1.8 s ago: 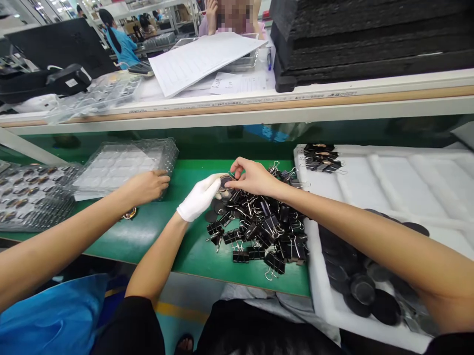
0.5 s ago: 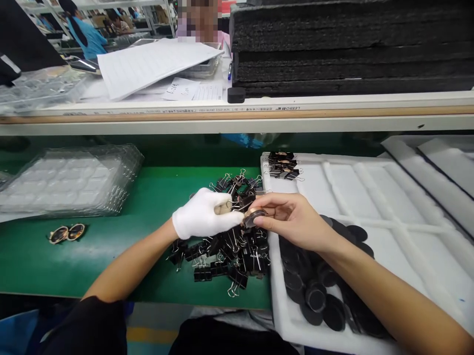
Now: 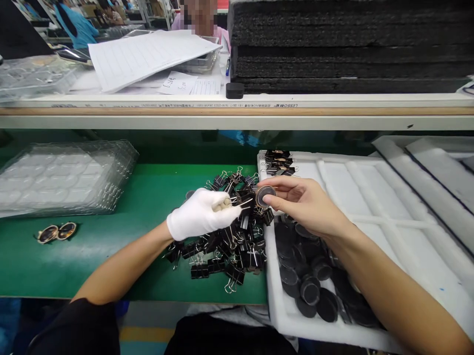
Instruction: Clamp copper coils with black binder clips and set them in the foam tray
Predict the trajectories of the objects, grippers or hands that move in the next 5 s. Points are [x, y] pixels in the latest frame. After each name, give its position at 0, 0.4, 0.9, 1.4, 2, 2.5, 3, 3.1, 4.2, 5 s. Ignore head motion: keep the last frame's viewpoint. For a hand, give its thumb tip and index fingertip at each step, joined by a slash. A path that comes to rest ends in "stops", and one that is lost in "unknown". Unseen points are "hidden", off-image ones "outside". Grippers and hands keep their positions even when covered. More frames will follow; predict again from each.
copper coil with black discs: [265, 197] [264, 200] [266, 191] [259, 201] [254, 216] [266, 194] [264, 197] [265, 197] [239, 205] [237, 207]
black binder clip: [253, 199] [251, 202] [263, 179] [275, 189] [268, 204] [281, 185] [278, 188] [278, 188] [258, 207] [254, 207]
black binder clip: hidden hidden [215, 184] [242, 185] [238, 210] [250, 204] [255, 203] [255, 203] [225, 206] [223, 206]
left hand: [237, 210]/[218, 216] [242, 213]/[220, 219] [215, 176]/[203, 183] [231, 182]/[226, 196] [244, 222]/[217, 217] [240, 213]/[217, 217] [242, 214]/[219, 219] [243, 215]/[220, 219] [243, 212]/[242, 205] [242, 214]/[242, 208]
right hand: [261, 197]/[258, 187] [258, 202]/[255, 193] [265, 189]/[269, 188] [260, 202]/[258, 188] [253, 227]/[251, 209] [263, 194]/[266, 183] [260, 203]/[264, 187] [260, 203]/[264, 187] [252, 227]/[268, 225] [248, 221]/[257, 226]

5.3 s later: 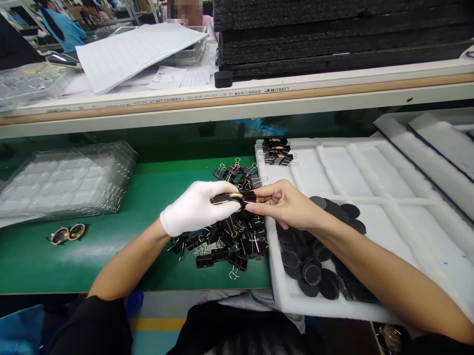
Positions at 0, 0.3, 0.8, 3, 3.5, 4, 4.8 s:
copper coil with black discs: [233, 198] [234, 196] [233, 198] hidden hidden [281, 167] [281, 167]
black binder clip: [249, 198] [250, 197] [248, 198] hidden hidden hidden [291, 166]
black binder clip: [220, 199] [220, 198] [221, 200] hidden hidden hidden [274, 167]
copper coil with black discs: [77, 232] [77, 232] [77, 232] [56, 245] [140, 222] [247, 191] [264, 187]
left hand: [237, 204]/[240, 201] [238, 204]/[240, 201] [236, 204]/[238, 201] [90, 239]/[82, 230] [138, 212]/[141, 203] [251, 176]/[264, 172] [235, 173]/[235, 172]

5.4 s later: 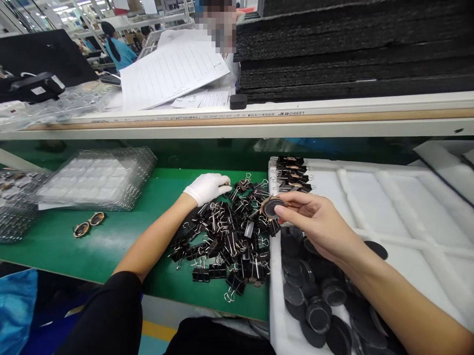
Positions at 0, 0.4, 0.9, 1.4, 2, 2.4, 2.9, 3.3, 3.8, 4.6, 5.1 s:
copper coil with black discs: [273, 208] [264, 229] [275, 237] [285, 211] [285, 201] [301, 189] [303, 187] [275, 216] [277, 224] [315, 222] [303, 208]
black binder clip: hidden [260, 199] [263, 221] [260, 208] [271, 208] [289, 195] [304, 200] [282, 231] hidden hidden hidden
black binder clip: hidden hidden hidden hidden hidden hidden hidden [249, 197] [279, 204] [329, 196] [302, 192]
left hand: [230, 187]/[228, 185] [248, 191]/[243, 200] [262, 240]/[227, 228] [252, 216]/[224, 223] [262, 215]/[238, 234] [250, 192]/[243, 208] [241, 213]/[216, 216] [239, 197]/[219, 209] [262, 177]/[271, 189] [346, 99]/[333, 173] [322, 104]/[305, 167]
right hand: [274, 209]/[271, 200] [265, 227]/[259, 221] [270, 243]/[267, 240] [284, 209]/[281, 207] [284, 201]/[281, 197] [300, 184]/[295, 185] [302, 178]/[301, 183] [275, 213]/[264, 211] [269, 232]/[259, 213] [304, 229]/[301, 203] [294, 211]/[287, 192]

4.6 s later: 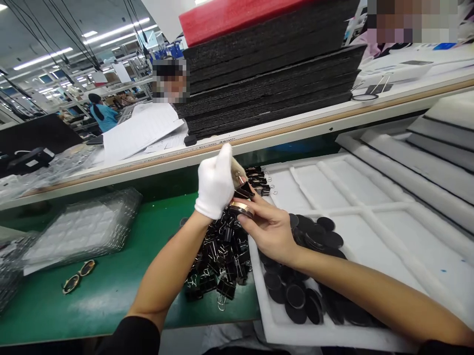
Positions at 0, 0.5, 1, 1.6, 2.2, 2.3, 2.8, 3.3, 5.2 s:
copper coil with black discs: [241, 210] [242, 204] [245, 201] [246, 204] [258, 195] [258, 198] [262, 190] [261, 196] [259, 203]
black binder clip: [244, 191] [231, 193] [236, 191] [238, 197] [249, 198] [249, 198] [252, 197] [253, 196] [251, 203]
copper coil ring: [87, 267] [87, 267] [87, 267] [87, 267] [87, 267] [87, 267] [87, 267] [87, 267] [153, 247]
left hand: [228, 140]/[243, 177] [220, 143]/[231, 177] [236, 154]/[230, 185] [238, 172]/[221, 193] [253, 189]/[251, 184] [261, 197]/[259, 195] [267, 191]/[263, 190] [249, 201]/[243, 197] [157, 249]/[156, 243]
right hand: [237, 216]/[230, 200] [237, 208]/[230, 196] [238, 202]/[235, 209] [236, 217]/[235, 207] [273, 203]/[264, 185] [273, 203]/[265, 186] [275, 191]/[270, 184] [275, 200]/[274, 194] [284, 217]/[285, 216]

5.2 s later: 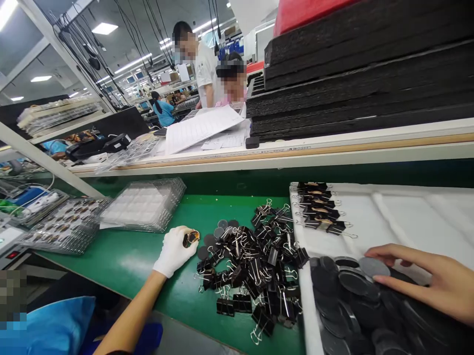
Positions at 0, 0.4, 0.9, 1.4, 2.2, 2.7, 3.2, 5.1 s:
copper coil ring: [192, 238] [190, 217] [294, 239] [282, 228] [299, 228] hidden hidden hidden
black round disc: [374, 268] [366, 247] [308, 238] [299, 231] [315, 230] hidden hidden hidden
black binder clip: hidden hidden hidden hidden hidden [290, 247] hidden [260, 242]
left hand: [194, 240]/[193, 233] [194, 221]/[189, 211] [292, 242]/[296, 218] [290, 244]/[297, 221] [261, 232]/[253, 231] [286, 235]/[292, 236] [261, 215]/[267, 215] [265, 267]/[240, 243]
right hand: [369, 262]/[366, 258] [368, 250]/[359, 238] [315, 243]/[310, 225] [300, 242]/[305, 223] [312, 231]/[309, 229] unknown

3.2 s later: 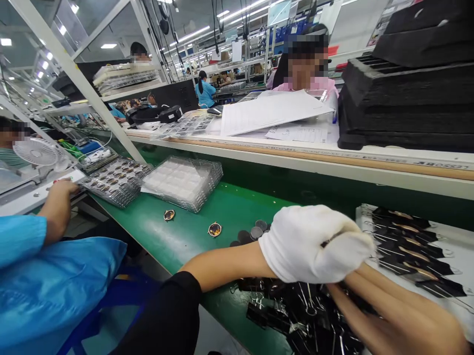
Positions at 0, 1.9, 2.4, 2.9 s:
black binder clip: hidden [355, 274] [383, 303] [379, 246]
left hand: [367, 240]/[365, 240] [362, 311]/[311, 261] [398, 340]/[324, 278] [373, 266]/[316, 245]

